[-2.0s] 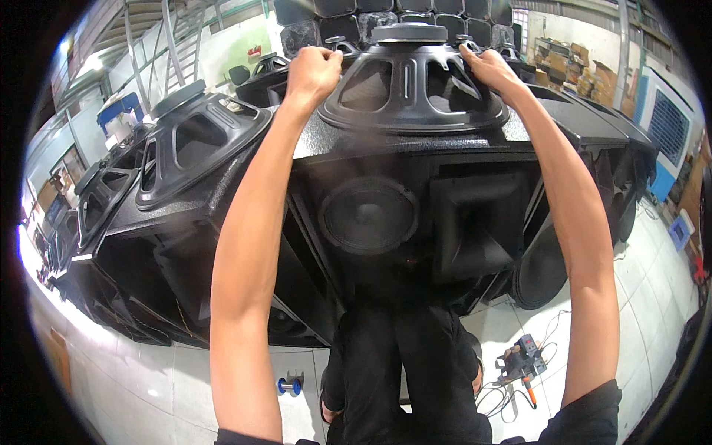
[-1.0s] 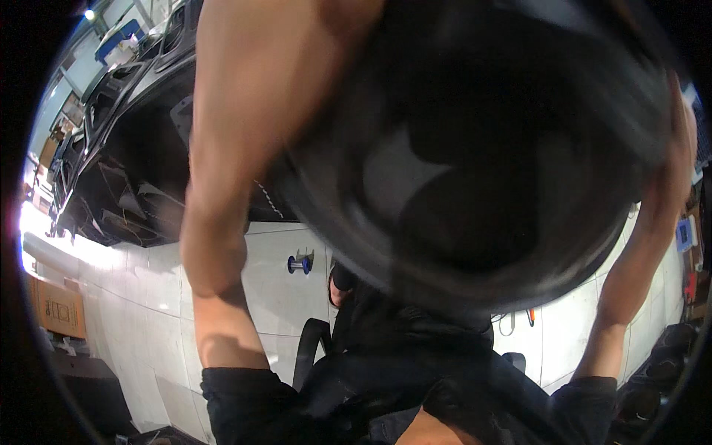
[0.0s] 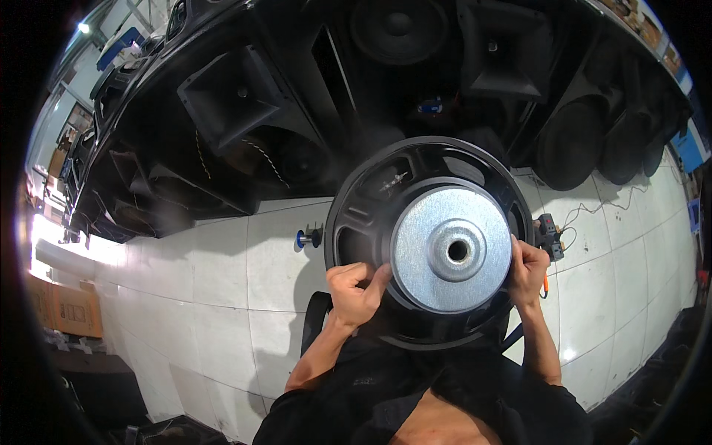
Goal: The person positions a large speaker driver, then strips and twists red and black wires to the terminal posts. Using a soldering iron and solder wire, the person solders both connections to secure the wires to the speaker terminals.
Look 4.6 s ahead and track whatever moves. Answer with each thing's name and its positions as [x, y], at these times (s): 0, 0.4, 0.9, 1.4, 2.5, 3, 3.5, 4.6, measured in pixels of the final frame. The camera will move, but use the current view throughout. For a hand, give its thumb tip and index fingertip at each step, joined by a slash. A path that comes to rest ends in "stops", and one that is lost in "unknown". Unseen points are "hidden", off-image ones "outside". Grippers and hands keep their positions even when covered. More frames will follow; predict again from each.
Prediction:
large black speaker driver with silver magnet: [439, 245] [437, 244] [438, 244] [438, 244] [443, 249] [459, 239] [448, 257] [434, 252]
left hand: [389, 267]/[369, 287] [345, 254]/[346, 269] [330, 228]/[350, 224] [329, 228]/[353, 225] [477, 150]/[450, 156] [482, 146]/[461, 149] [474, 148]/[446, 155] [311, 239]/[334, 244]
right hand: [507, 238]/[511, 266] [520, 240]/[516, 254] [536, 235]/[511, 230] [543, 237]/[516, 225] [519, 289]/[493, 276] [505, 258]/[485, 254] [519, 303]/[500, 293] [533, 203]/[522, 216]

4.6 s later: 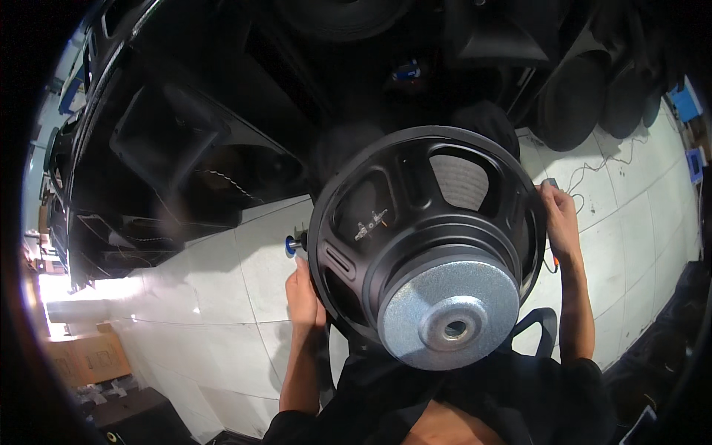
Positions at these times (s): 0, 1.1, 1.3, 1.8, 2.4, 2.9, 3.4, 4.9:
large black speaker driver with silver magnet: [434, 254] [434, 244] [432, 244] [428, 239] [429, 241] [434, 245] [429, 246] [426, 247]
left hand: [297, 257]/[323, 255] [326, 290]/[347, 274] [355, 330]/[361, 308] [372, 340]/[379, 317] [370, 350]/[377, 330] [301, 280]/[325, 262] [302, 252]/[324, 240] [320, 322]/[342, 301]
right hand: [543, 183]/[530, 195] [545, 180]/[528, 185] [529, 120]/[518, 116] [374, 135]/[393, 131] [376, 132]/[397, 145] [541, 113]/[534, 126] [541, 191]/[516, 193] [540, 250]/[503, 244]

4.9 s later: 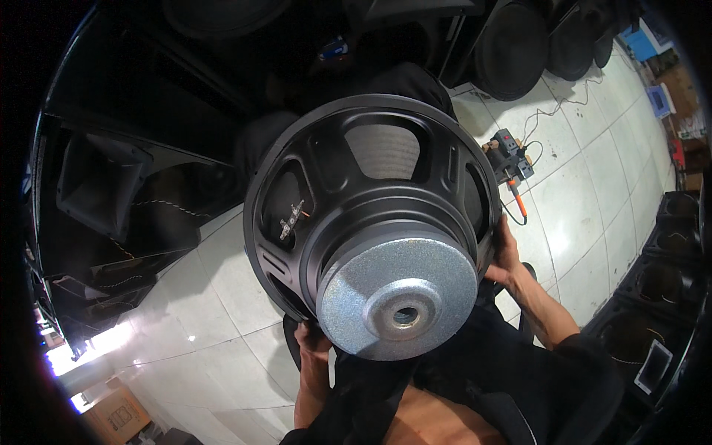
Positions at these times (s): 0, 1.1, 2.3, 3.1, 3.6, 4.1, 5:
large black speaker driver with silver magnet: [382, 230] [384, 232] [385, 233] [378, 235] [379, 227] [376, 192] [377, 199]
left hand: [295, 329]/[312, 302] [248, 243]/[267, 224] [395, 107]/[370, 138] [246, 233]/[245, 234] [262, 272]/[287, 278] [251, 192]/[277, 195] [258, 213]/[275, 227]
right hand: [503, 210]/[461, 211] [498, 253]/[449, 254] [497, 247]/[455, 245] [507, 157]/[493, 148] [401, 201]/[434, 190] [417, 150]/[448, 174] [410, 169]/[453, 174]

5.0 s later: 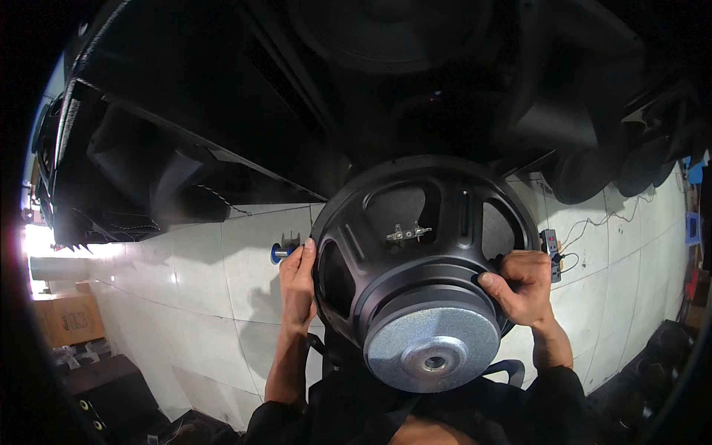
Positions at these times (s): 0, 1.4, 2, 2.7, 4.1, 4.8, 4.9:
twisted red and black wire: hidden hidden [489, 143] [522, 176] [446, 203] [379, 142] [384, 141]
left hand: [309, 241]/[321, 261] [310, 272]/[314, 290] [309, 265]/[313, 282] [287, 246]/[284, 233] [420, 214]/[425, 208] [345, 178]/[355, 172] [349, 178]/[360, 171]
right hand: [475, 279]/[505, 290] [451, 139]/[453, 134] [493, 162]/[488, 156] [539, 222]/[541, 221] [557, 228]/[538, 236] [527, 197]/[525, 203] [532, 202]/[535, 206]

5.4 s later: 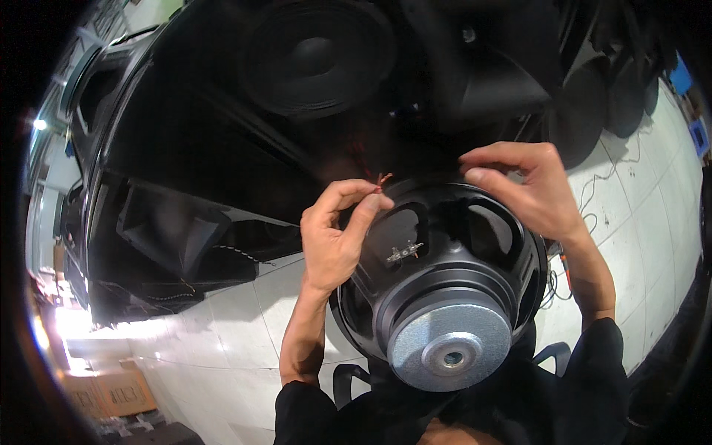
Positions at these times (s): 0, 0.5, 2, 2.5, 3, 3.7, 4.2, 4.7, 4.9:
twisted red and black wire: [370, 176] [361, 167] [353, 173] [368, 177] stops
left hand: [375, 199]/[374, 188] [369, 196]/[371, 190] [370, 199]/[362, 200] [412, 232]/[419, 227] stops
right hand: [476, 175]/[467, 161] [403, 179]/[399, 174] [421, 200]/[417, 194] [452, 233]/[449, 226] [453, 241]/[446, 236] [443, 238]/[442, 232] [438, 231]/[437, 225] [447, 209]/[437, 203] [450, 239]/[439, 225]

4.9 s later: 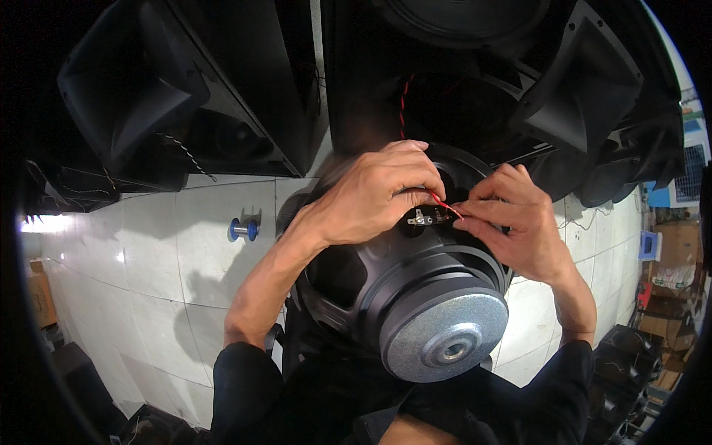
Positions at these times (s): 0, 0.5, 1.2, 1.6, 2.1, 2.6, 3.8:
right hand: [461, 224]/[459, 205] [450, 220]/[453, 213] [483, 194]/[470, 189] [462, 226]/[462, 213] [456, 230]/[462, 215] [458, 226]/[469, 219] [459, 216]/[458, 203]

